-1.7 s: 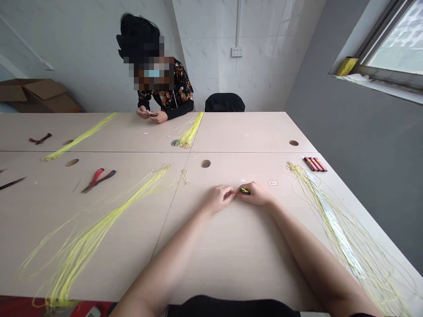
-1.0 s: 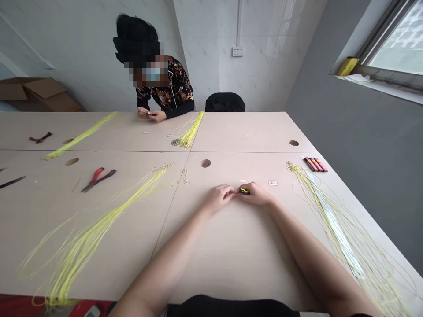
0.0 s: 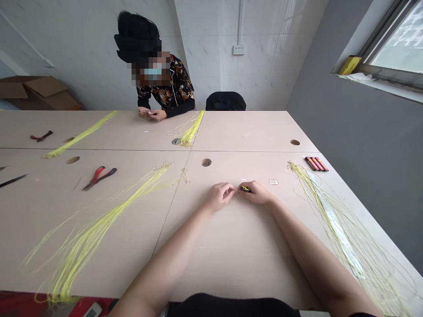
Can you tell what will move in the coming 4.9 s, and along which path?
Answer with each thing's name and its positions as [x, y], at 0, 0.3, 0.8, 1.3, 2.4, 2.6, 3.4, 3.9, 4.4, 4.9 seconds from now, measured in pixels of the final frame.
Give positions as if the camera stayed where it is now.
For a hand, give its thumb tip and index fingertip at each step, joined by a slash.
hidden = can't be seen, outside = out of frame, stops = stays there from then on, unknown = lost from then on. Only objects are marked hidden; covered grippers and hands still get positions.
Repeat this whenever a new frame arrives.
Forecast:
black and yellow lighter: [245, 188] [248, 187] [255, 180] [254, 180] [248, 186] stops
right hand: [242, 192]/[239, 195] [241, 189]/[239, 193] [246, 184]/[246, 187] [246, 185]/[245, 188] [242, 190]/[240, 192] stops

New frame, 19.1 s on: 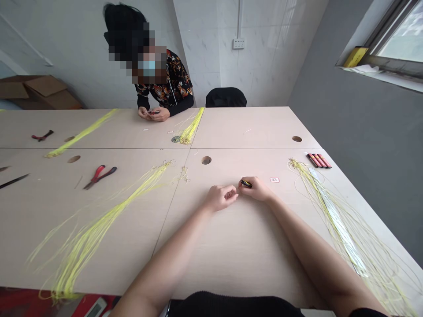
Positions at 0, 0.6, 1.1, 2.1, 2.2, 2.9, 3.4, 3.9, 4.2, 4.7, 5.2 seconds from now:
left hand: [235, 195]/[233, 197] [234, 190]/[231, 190] [233, 190]/[229, 188] [233, 191]/[233, 193] [234, 192]/[233, 193] [234, 190]/[233, 195] [233, 191]/[232, 196] [234, 191]/[233, 192] [234, 191]/[234, 190] stops

